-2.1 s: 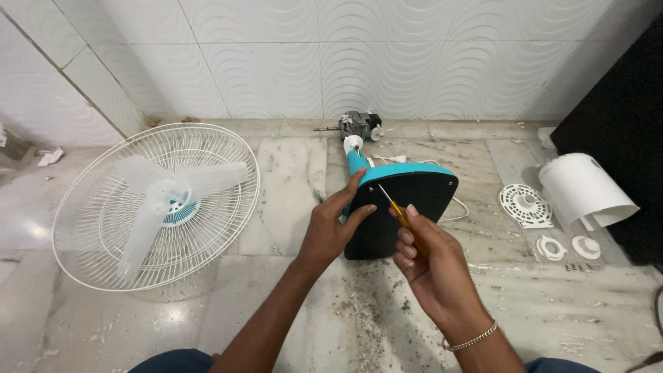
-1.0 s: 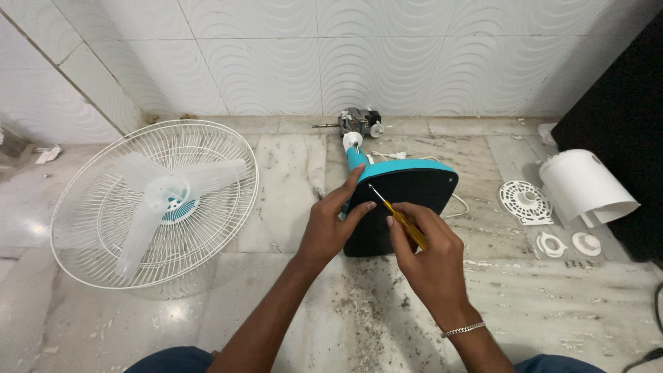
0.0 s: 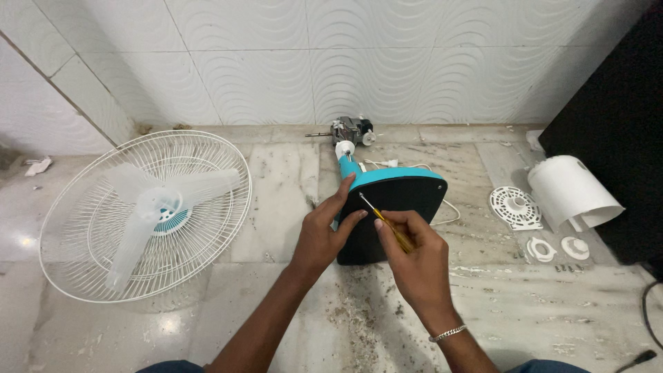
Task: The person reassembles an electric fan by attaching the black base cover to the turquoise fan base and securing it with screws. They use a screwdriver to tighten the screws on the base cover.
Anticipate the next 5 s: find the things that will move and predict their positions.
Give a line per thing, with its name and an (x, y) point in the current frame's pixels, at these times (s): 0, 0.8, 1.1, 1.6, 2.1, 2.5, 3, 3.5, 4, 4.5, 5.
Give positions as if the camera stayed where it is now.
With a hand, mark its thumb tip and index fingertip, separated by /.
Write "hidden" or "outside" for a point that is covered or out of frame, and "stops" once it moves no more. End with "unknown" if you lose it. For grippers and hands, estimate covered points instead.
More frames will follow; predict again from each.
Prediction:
yellow-handled screwdriver: (385, 222) (399, 213) (397, 221) (387, 220) (386, 220) (381, 223) (412, 212) (413, 217) (392, 224) (387, 220) (387, 220)
right hand: (380, 224)/(383, 215) (407, 216)/(400, 216) (389, 225)/(395, 212) (384, 232)/(383, 213) (383, 231)/(380, 209) (374, 225)/(379, 213) (413, 218)/(408, 210) (405, 222)/(412, 207) (386, 231)/(389, 215) stops

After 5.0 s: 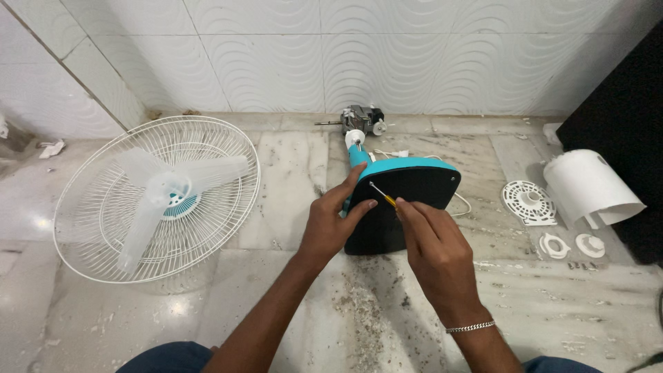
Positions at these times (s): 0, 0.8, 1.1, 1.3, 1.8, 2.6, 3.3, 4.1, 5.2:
yellow-handled screwdriver: (400, 209) (416, 204) (420, 206) (412, 209) (400, 210) (394, 211) (412, 210) (393, 209) (416, 204)
right hand: (400, 221)/(399, 203) (420, 209)/(411, 201) (419, 208)/(418, 195) (406, 216)/(413, 198) (398, 220)/(399, 200) (396, 215)/(392, 209) (406, 214)/(412, 199) (390, 219)/(395, 202) (417, 208)/(414, 195)

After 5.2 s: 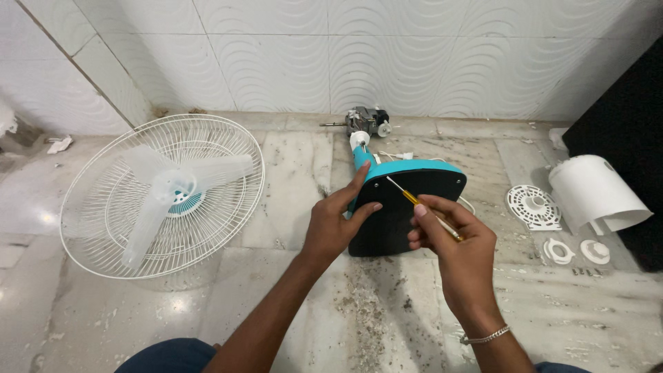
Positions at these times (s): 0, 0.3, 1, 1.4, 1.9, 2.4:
yellow-handled screwdriver: (421, 206) (413, 211) (405, 214) (400, 211) (401, 214) (412, 209)
right hand: (421, 210)/(419, 197) (409, 218)/(415, 200) (402, 221)/(405, 204) (397, 224)/(401, 207) (410, 213)/(400, 222) (419, 212)/(413, 209)

